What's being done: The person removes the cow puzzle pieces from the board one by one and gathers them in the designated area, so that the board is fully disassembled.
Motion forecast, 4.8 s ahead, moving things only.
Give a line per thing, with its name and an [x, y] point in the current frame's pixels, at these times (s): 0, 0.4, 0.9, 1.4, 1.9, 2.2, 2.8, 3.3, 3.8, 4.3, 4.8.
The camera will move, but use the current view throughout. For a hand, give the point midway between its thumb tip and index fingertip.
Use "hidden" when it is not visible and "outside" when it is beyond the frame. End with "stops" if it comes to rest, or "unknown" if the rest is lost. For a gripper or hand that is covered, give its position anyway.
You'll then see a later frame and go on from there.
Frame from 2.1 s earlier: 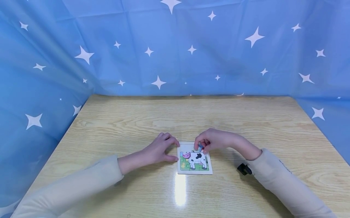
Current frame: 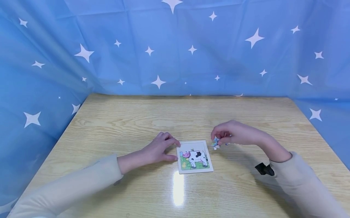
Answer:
blue sky corner puzzle piece: [215, 143] [227, 140] [240, 141] [250, 144] stops
right hand: [220, 144] [231, 141] [243, 139] [253, 139] [253, 139] [251, 138] [251, 138] [241, 140] [230, 143] [222, 145] [214, 146]

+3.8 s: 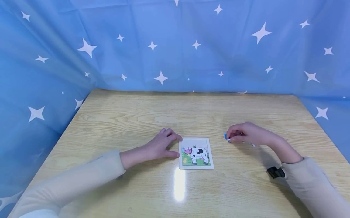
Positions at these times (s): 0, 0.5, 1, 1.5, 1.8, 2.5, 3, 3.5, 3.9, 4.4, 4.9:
right hand: [233, 140] [224, 142] [217, 143] [208, 146] [203, 147] [195, 151] [194, 154] [194, 154] [194, 155] [195, 156] [199, 153]

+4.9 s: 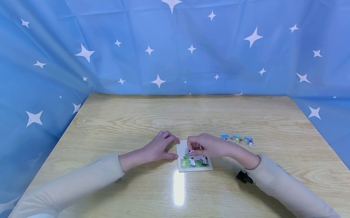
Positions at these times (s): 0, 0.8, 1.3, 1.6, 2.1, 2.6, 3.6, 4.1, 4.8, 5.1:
pink cow face puzzle piece: [190, 152] [209, 146] [219, 146] [224, 146] [230, 147] [229, 148] [229, 148] [228, 151] [228, 151] hidden
right hand: [196, 154] [215, 147] [226, 147] [231, 146] [236, 146] [235, 147] [234, 148] [226, 149] [212, 149] [206, 149]

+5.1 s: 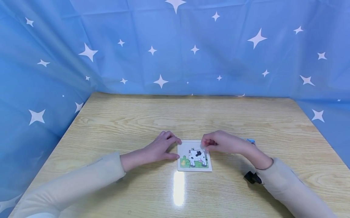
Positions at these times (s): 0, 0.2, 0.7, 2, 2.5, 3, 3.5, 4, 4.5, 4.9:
white cow torso puzzle piece: [194, 153] [194, 153] [194, 153] [194, 153] [194, 153] [194, 154] [197, 152] [211, 151] [223, 152] [230, 153]
right hand: [208, 150] [205, 151] [200, 152] [198, 154] [199, 153] [199, 152] [204, 149] [217, 150] [229, 150] [236, 149]

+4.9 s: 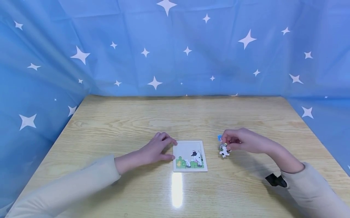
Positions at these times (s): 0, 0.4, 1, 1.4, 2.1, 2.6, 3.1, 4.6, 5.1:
white cow torso puzzle piece: [224, 151] [229, 150] [234, 150] [236, 151] stops
right hand: [230, 147] [236, 146] [240, 146] [240, 146] [239, 146] [238, 146] [229, 147] [203, 153] [199, 155]

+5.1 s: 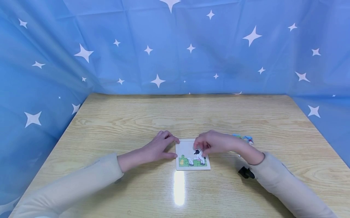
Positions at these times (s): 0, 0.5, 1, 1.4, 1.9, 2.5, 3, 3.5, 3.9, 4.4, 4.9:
black-spotted cow rump puzzle piece: [199, 153] [199, 153] [199, 152] [199, 152] [200, 151] [209, 149] [219, 148] [229, 146] [239, 146] [247, 146] [251, 149]
right hand: [202, 154] [202, 155] [203, 155] [203, 153] [206, 150] [213, 149] [223, 148] [234, 146] [243, 145] [252, 145] [255, 148]

